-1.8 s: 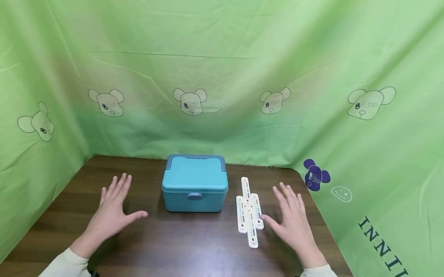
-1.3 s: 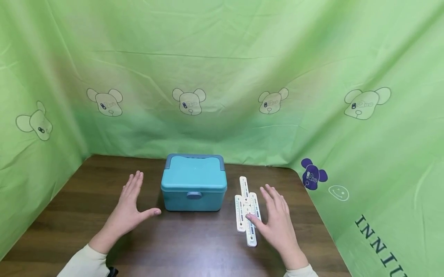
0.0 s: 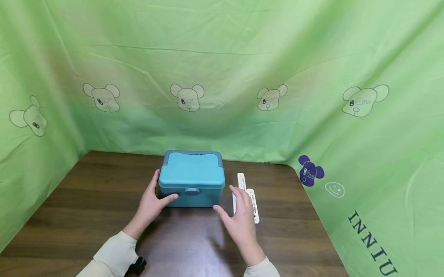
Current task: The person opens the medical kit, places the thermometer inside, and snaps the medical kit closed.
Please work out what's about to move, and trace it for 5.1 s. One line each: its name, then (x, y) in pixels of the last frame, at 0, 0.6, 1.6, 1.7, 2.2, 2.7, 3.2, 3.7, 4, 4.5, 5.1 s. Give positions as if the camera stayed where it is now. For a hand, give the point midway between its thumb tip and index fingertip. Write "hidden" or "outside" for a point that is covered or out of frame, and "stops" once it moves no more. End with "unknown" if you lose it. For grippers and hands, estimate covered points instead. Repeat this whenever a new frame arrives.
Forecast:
right hand: (234, 196) (218, 200) (204, 195) (203, 195) (202, 193) (202, 191) (203, 192) (204, 195) (206, 196) stops

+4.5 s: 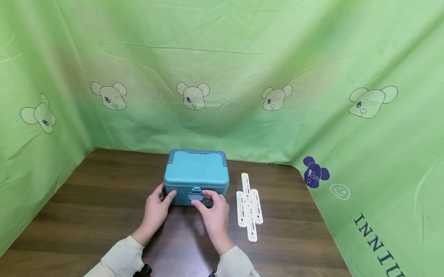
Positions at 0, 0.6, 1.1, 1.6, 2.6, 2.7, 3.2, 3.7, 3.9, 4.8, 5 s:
left hand: (183, 185) (181, 187) (180, 183) (179, 182) (179, 174) (180, 172) (178, 163) (178, 154) (178, 148) (183, 150) (184, 151)
right hand: (209, 196) (211, 199) (235, 202) (239, 189) (239, 179) (241, 177) (240, 168) (240, 160) (241, 157) stops

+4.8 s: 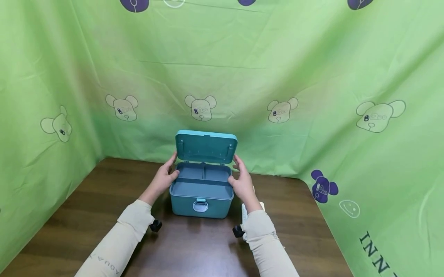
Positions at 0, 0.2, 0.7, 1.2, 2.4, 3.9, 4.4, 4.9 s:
left hand: (189, 159) (190, 160) (190, 160) (190, 161) (191, 163) (190, 168) (189, 170) (188, 183)
right hand: (244, 165) (244, 166) (242, 165) (243, 166) (243, 168) (243, 174) (244, 178) (254, 186)

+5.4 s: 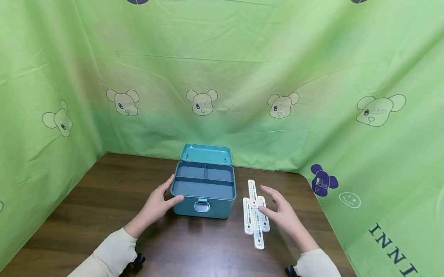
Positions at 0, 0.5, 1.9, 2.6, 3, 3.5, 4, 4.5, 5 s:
thermometer in white case: (263, 214) (263, 214) (267, 210) (274, 207) (276, 199) (269, 191) (258, 187) (242, 184) (231, 189)
right hand: (271, 197) (277, 212) (281, 221) (295, 218) (298, 209) (294, 198) (284, 191) (269, 185) (257, 185)

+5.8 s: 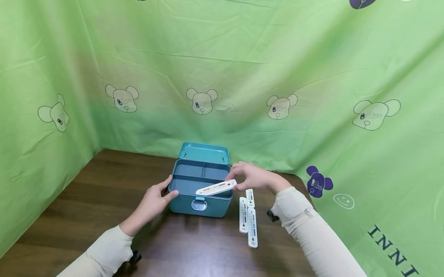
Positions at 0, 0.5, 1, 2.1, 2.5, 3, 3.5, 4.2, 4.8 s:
thermometer in white case: (216, 188) (210, 188) (205, 189) (193, 191) stops
right hand: (241, 186) (234, 186) (229, 189) (219, 192) (218, 192) (218, 193) (231, 185) (261, 196) (265, 219)

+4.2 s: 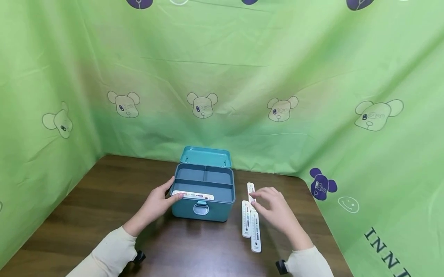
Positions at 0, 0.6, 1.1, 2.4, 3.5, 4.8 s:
thermometer in white case: (255, 232) (255, 232) (255, 232) (258, 229) (271, 218) (264, 194)
right hand: (262, 199) (268, 222) (267, 237) (269, 245) (292, 231) (288, 201)

